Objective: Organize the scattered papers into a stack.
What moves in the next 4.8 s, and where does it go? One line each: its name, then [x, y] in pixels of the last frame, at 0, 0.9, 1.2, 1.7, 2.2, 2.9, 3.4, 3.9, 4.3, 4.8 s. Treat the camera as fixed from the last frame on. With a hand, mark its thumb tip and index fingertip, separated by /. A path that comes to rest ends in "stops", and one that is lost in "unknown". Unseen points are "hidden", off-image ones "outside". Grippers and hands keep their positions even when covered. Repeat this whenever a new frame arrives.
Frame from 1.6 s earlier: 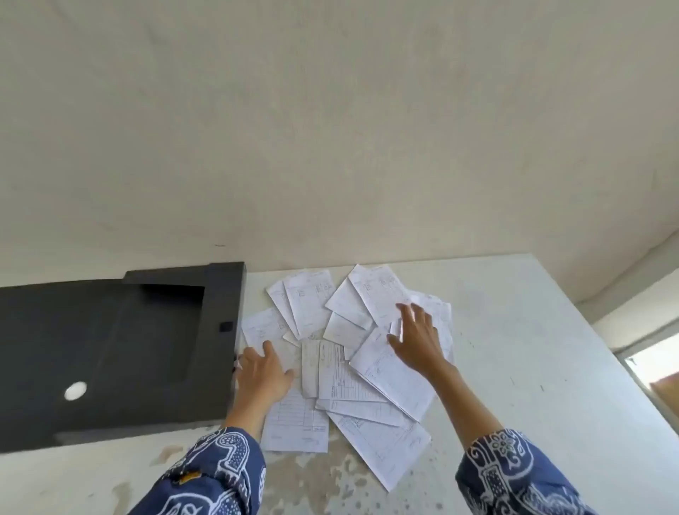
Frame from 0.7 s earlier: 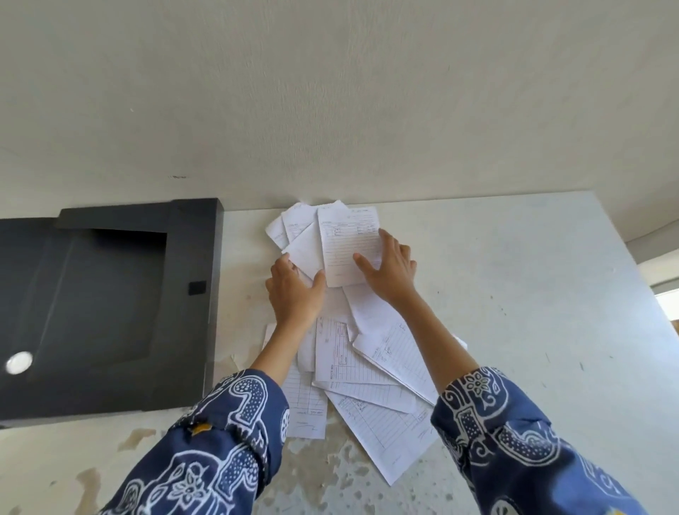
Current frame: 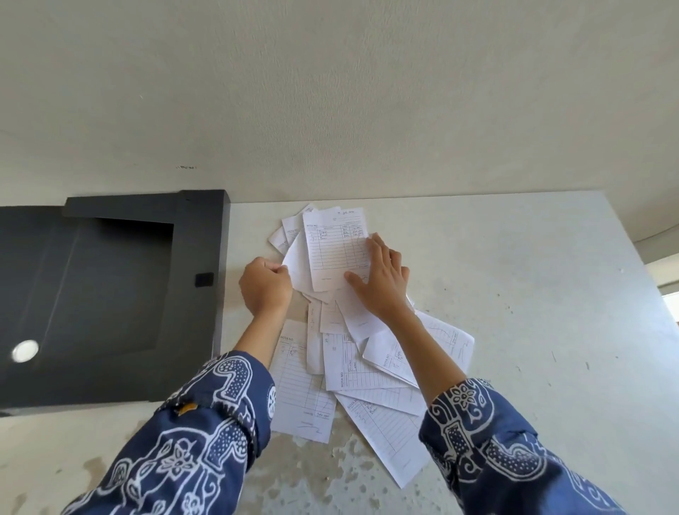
stack of white paper forms: [332, 260] [330, 261] [328, 251] [361, 244] [447, 195] [377, 303] [369, 305] [359, 322] [356, 324] [349, 315]
left hand: [280, 268]/[284, 268] [324, 288]/[317, 272] [321, 278]/[318, 254] [330, 315]/[316, 298] [330, 331]/[331, 302] [351, 288]/[345, 291] [314, 293]/[333, 299] [320, 281]/[347, 288] [340, 309]/[344, 292] [328, 299]/[330, 281]
right hand: [348, 270]/[370, 235] [336, 271]/[360, 255] [341, 269]/[354, 257] [375, 253]/[374, 242] [451, 215]/[459, 201] [391, 275]/[386, 269] [403, 284]/[392, 294] [386, 299]/[375, 298] [376, 296]/[367, 290] [380, 299]/[369, 296]

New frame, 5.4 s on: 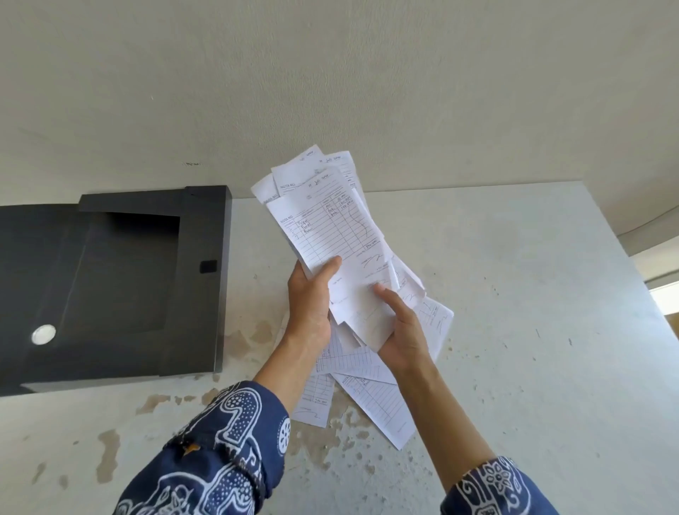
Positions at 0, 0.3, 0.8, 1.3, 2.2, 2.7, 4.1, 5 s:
stack of white paper forms: [334, 246] [341, 274] [358, 306] [372, 309] [344, 321] [340, 315] [392, 316] [374, 341]
white paper form sheet: [314, 398] [314, 398] [314, 398] [314, 398] [314, 398] [314, 398] [296, 385] [302, 385]
left hand: [341, 260]/[333, 241] [258, 202]/[293, 214] [324, 259]/[331, 275] [320, 302]/[310, 290] [321, 333]/[302, 317] [313, 314]/[310, 302] [268, 351]/[272, 345] [279, 352]/[272, 335]
right hand: [370, 287]/[361, 275] [389, 304]/[384, 289] [389, 302]/[381, 291] [393, 312]/[395, 297] [358, 318]/[388, 287] [362, 317]/[380, 316] [414, 308]/[409, 297] [394, 342]/[396, 324]

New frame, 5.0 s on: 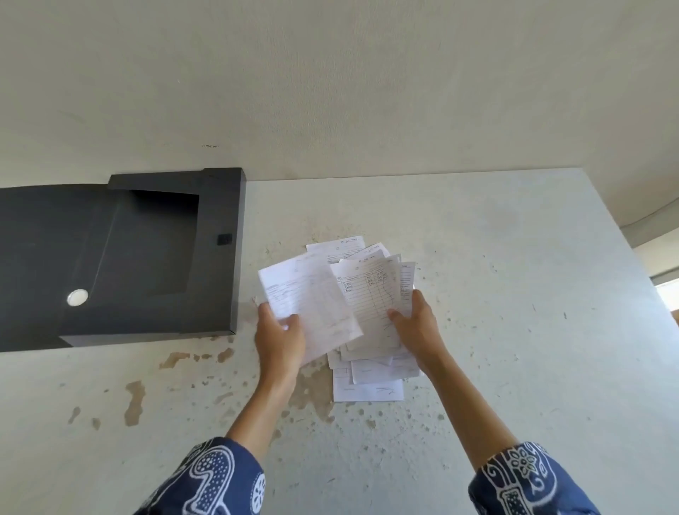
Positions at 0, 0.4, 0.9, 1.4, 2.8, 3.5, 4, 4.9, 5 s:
stack of white paper forms: [377, 310] [362, 313] [354, 307] [354, 300] [335, 315] [359, 319] [355, 314] [362, 284] [364, 293]
white paper form sheet: [310, 305] [355, 307] hidden hidden hidden hidden hidden hidden hidden
white paper form sheet: [368, 389] [368, 389] [368, 389] [368, 389] [358, 284] [358, 334] hidden hidden hidden
left hand: [289, 313]/[283, 299] [335, 324]/[308, 304] [338, 305]/[336, 301] [342, 294]/[324, 288] [316, 294]/[318, 287] [334, 298]/[344, 284] [338, 294]/[340, 278] [277, 253]/[300, 256] [288, 249]/[304, 257]
right hand: [395, 311]/[397, 296] [392, 300]/[414, 281] [379, 291]/[387, 283] [379, 281]/[380, 293] [396, 296]/[392, 307] [403, 267]/[386, 272] [378, 301]/[368, 273] [406, 293]/[402, 271] [410, 293]/[400, 273]

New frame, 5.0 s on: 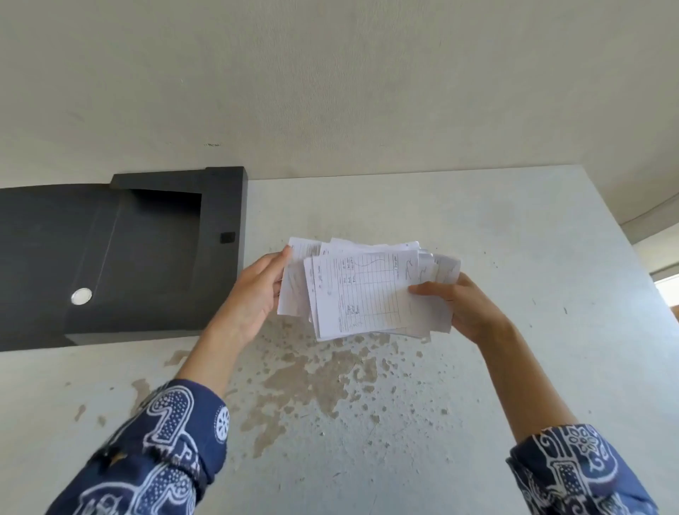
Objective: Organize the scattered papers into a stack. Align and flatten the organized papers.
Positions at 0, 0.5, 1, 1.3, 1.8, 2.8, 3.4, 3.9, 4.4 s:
stack of white paper forms: [367, 289] [370, 286] [363, 243] [365, 248] [365, 246] [366, 249] [366, 249] [361, 250] [360, 242]
left hand: [292, 246]/[307, 254] [334, 277]/[333, 263] [327, 246]/[323, 230] [333, 258]/[322, 226] [329, 251]/[330, 211] [329, 250]/[329, 221] [334, 251]/[333, 242] [335, 249]/[333, 232] [327, 247]/[328, 239]
right hand: [413, 288]/[403, 269] [396, 276]/[386, 266] [390, 249]/[391, 237] [394, 252]/[403, 228] [396, 242]/[399, 213] [399, 238]/[396, 230] [395, 251]/[399, 235] [392, 254]/[384, 235] [387, 246]/[381, 240]

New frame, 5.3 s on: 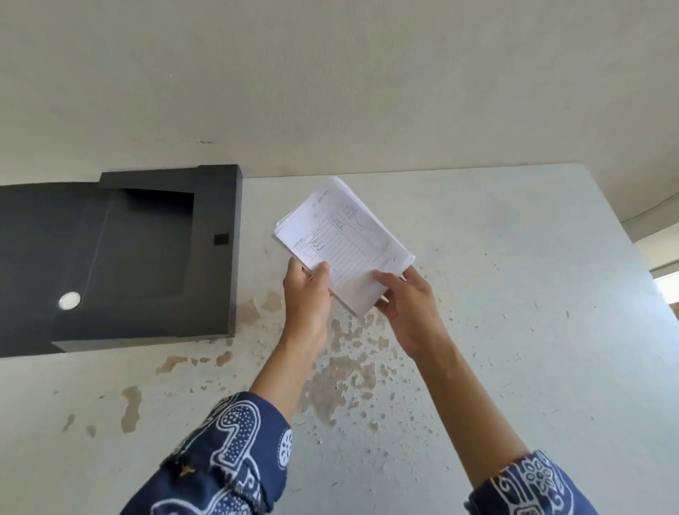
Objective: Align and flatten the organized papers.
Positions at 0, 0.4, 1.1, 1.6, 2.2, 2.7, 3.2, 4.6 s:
stack of white paper forms: [344, 244] [358, 278] [348, 219] [347, 221] [347, 226] [349, 225] [345, 247] [352, 410]
left hand: [325, 262]/[324, 242] [330, 272]/[340, 258] [326, 223]/[319, 206] [330, 226]/[321, 207] [330, 224]/[330, 210] [329, 234]/[327, 218] [324, 244]/[326, 242] [311, 369]/[309, 343]
right hand: [375, 276]/[373, 255] [380, 255]/[364, 249] [376, 233]/[365, 217] [371, 233]/[368, 222] [372, 228]/[363, 215] [370, 241]/[366, 221] [380, 249]/[370, 249] [372, 330]/[372, 293]

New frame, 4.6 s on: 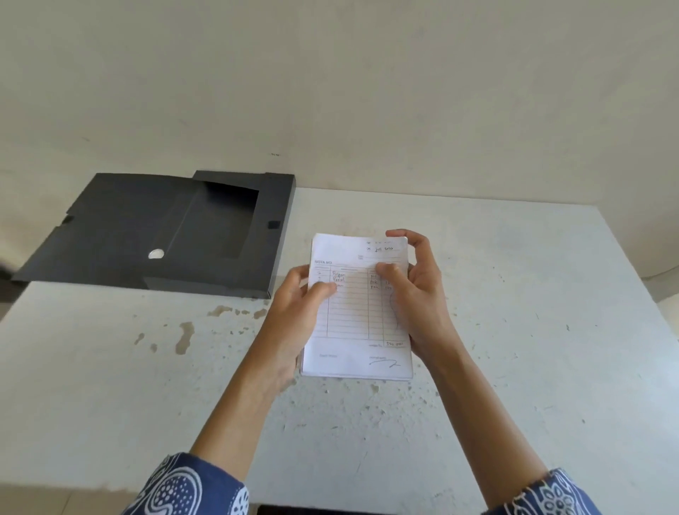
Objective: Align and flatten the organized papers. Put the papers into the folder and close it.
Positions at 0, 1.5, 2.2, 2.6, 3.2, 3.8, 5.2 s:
stack of white paper forms: [359, 306] [221, 222] [242, 223] [240, 221] [235, 224] [235, 224] hidden
black box folder: [164, 234] [164, 234] [164, 234] [164, 234] [164, 234] [185, 238] [243, 239]
left hand: [334, 279]/[335, 268] [207, 221]/[213, 216] [241, 226]/[230, 210] [238, 226]/[239, 214] [118, 250]/[99, 238] outside [226, 300]/[224, 252]
right hand: [381, 263]/[384, 238] [262, 238]/[276, 221] [262, 239]/[276, 224] [263, 239]/[275, 223] [183, 283]/[195, 261] [167, 277]/[194, 268] [274, 271]/[278, 265]

